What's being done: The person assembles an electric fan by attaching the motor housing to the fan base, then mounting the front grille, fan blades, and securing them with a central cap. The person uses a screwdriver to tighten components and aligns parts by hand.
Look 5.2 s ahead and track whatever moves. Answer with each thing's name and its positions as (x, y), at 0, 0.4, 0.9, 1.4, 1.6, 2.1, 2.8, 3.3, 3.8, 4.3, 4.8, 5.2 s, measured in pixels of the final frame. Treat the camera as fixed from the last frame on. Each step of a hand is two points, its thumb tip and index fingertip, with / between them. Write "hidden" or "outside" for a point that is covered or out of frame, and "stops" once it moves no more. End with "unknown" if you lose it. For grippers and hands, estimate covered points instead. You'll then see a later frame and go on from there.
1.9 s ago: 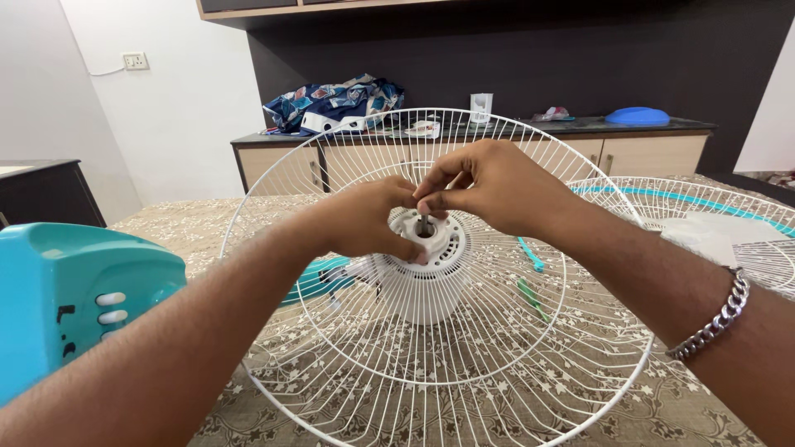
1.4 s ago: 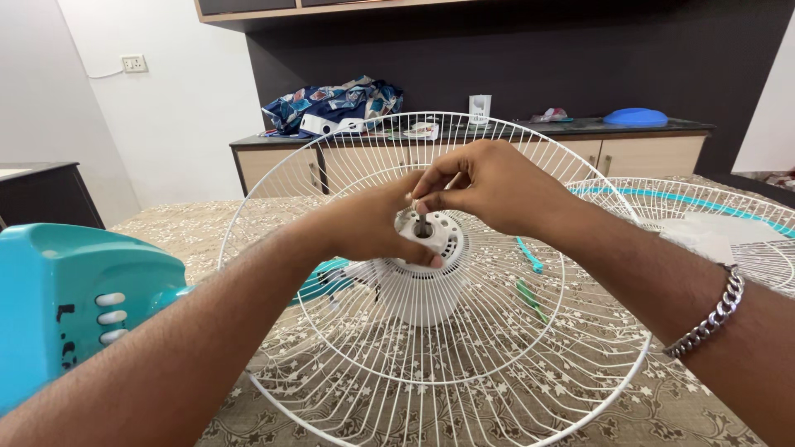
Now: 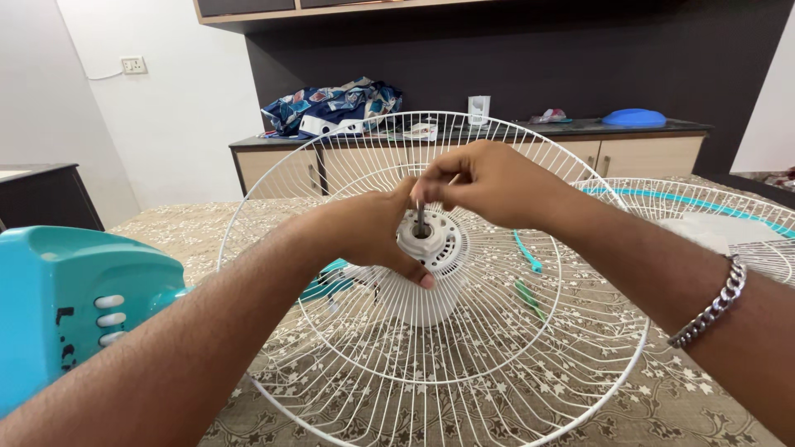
left hand: (429, 294)/(415, 195) (429, 289)/(408, 172) (430, 294)/(412, 182) (428, 293)/(409, 182) (428, 292)/(410, 182) (430, 295)/(410, 185) (432, 299)/(412, 187) (432, 298)/(412, 191) (432, 296)/(412, 187) stops
right hand: (432, 196)/(426, 192) (464, 223)/(449, 207) (458, 220)/(459, 219) (455, 203)/(446, 204) (457, 195)/(441, 203) (425, 254)/(425, 212) (433, 263)/(432, 227) (422, 263)/(427, 215) (404, 259)/(422, 220) (418, 262)/(455, 236) (443, 252)/(417, 221) (415, 253)/(431, 237)

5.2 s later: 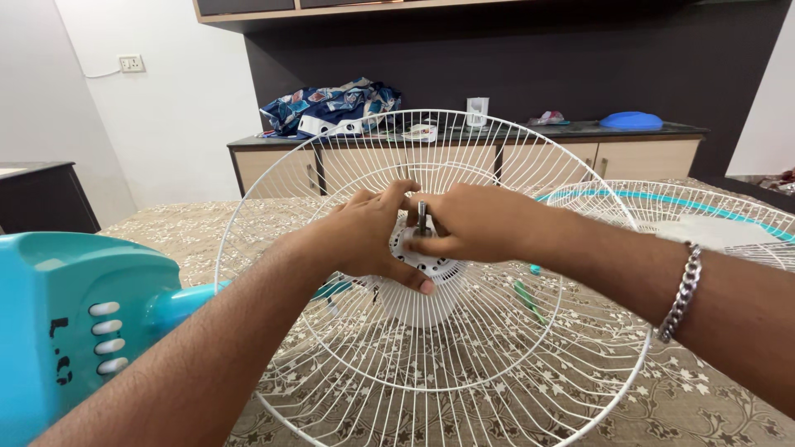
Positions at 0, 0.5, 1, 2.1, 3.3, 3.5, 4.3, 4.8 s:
right hand: (412, 252)/(428, 236) (439, 259)/(443, 229) (445, 251)/(410, 216) (412, 264)/(447, 231) (425, 262)/(413, 212) (444, 266)/(418, 215) (402, 256)/(465, 249) (443, 257)/(432, 217)

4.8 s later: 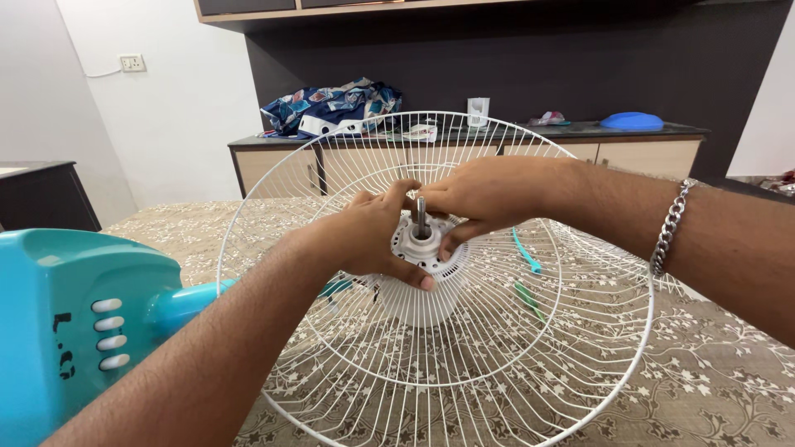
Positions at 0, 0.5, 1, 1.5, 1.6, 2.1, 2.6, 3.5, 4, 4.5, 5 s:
left hand: (430, 294)/(407, 183) (432, 296)/(410, 186) (433, 301)/(411, 193) (426, 295)/(401, 186) (427, 295)/(401, 185) (428, 303)/(403, 183) (440, 305)/(412, 197) (428, 294)/(397, 197) (389, 297)/(395, 205) (395, 310)/(395, 206) (391, 314)/(394, 208)
right hand: (444, 259)/(433, 219) (425, 267)/(458, 240) (404, 261)/(467, 266) (447, 249)/(415, 218) (445, 249)/(417, 215) (434, 269)/(435, 223) (422, 272)/(442, 237) (427, 253)/(421, 220) (444, 242)/(399, 220) (441, 258)/(411, 227) (425, 275)/(415, 234)

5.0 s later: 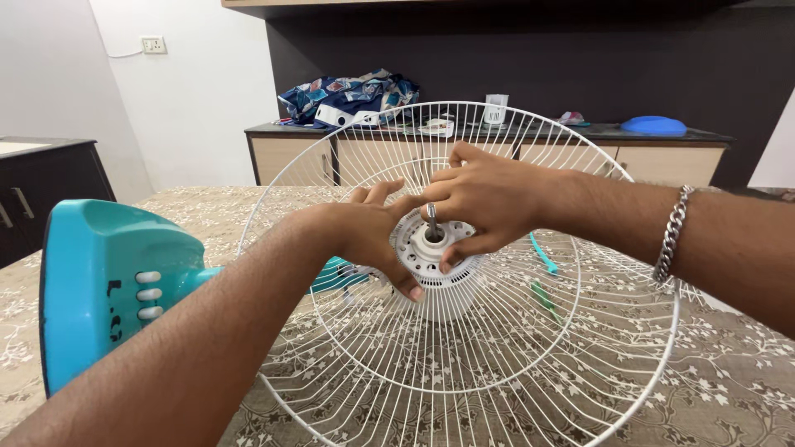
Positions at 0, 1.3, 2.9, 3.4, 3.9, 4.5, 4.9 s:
white plastic lock nut: (434, 240) (431, 222) (431, 222) (431, 222) (431, 222) hidden hidden
white wire rear fan grille: (440, 256) (421, 214) (437, 237) stops
turquoise table fan body: (209, 282) (242, 259) (248, 265) stops
translucent three-blade propeller: (714, 286) (714, 286) (714, 286) (743, 244) (655, 29) (441, 204) (452, 205)
left hand: (410, 308)/(415, 202) (281, 136)/(292, 143) unknown
right hand: (447, 270)/(437, 229) (431, 212)/(426, 198) (692, 261)/(754, 269) (714, 247)/(762, 255) (720, 124)/(711, 121) (543, 224)/(530, 223) (548, 233)/(536, 230)

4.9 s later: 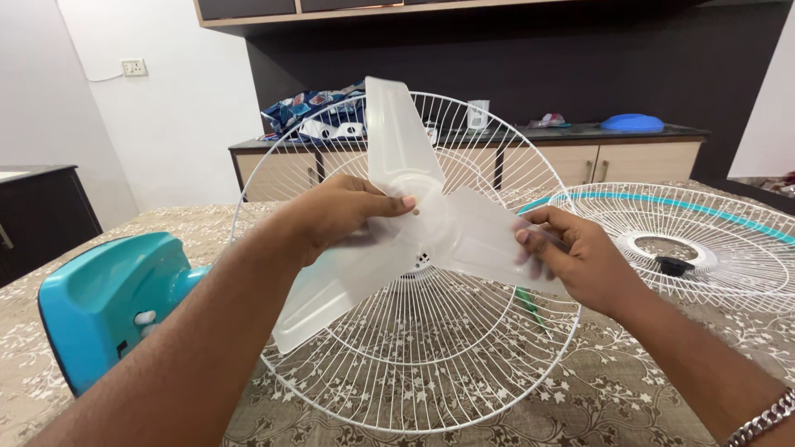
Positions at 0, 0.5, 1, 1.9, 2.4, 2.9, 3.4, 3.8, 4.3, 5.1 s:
black round blade cap: (672, 266) (672, 266) (669, 265) (449, 163) (411, 225) (409, 224) (408, 224) (407, 225) (405, 226) (411, 225)
left hand: (414, 203)/(403, 217) (408, 216)/(390, 227) (414, 223)/(392, 185) (422, 237)/(411, 208) (429, 260)/(412, 175) (428, 256)/(386, 155) (427, 250)/(384, 159) (407, 268)/(375, 159) (388, 252)/(346, 158) (434, 240)/(425, 206)
right hand: (525, 235)/(515, 233) (631, 200)/(632, 213) (656, 269)/(681, 249) (490, 165)/(476, 156) (437, 217)/(436, 210) (438, 227)/(436, 213) (416, 239)/(429, 212) (412, 241)/(433, 221) (412, 239)/(433, 218) (450, 206)/(469, 204)

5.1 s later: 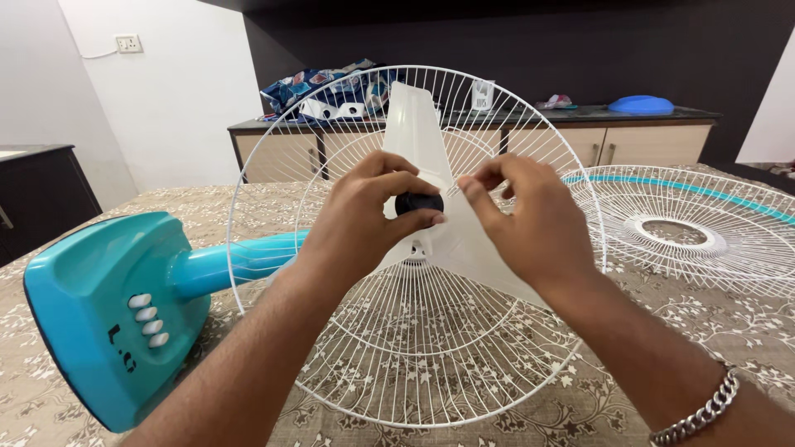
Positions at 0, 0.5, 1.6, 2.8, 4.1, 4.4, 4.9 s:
left hand: (440, 221)/(431, 186) (440, 231)/(442, 156) (446, 221)/(433, 136) (433, 226)/(416, 143) (434, 236)/(422, 192) (410, 218)/(407, 194) (418, 217)/(405, 197)
right hand: (457, 186)/(477, 184) (469, 214)/(482, 225) (461, 207)/(460, 188) (453, 205)/(452, 186) (436, 221)/(443, 207) (428, 217)/(437, 191) (439, 219)/(444, 204)

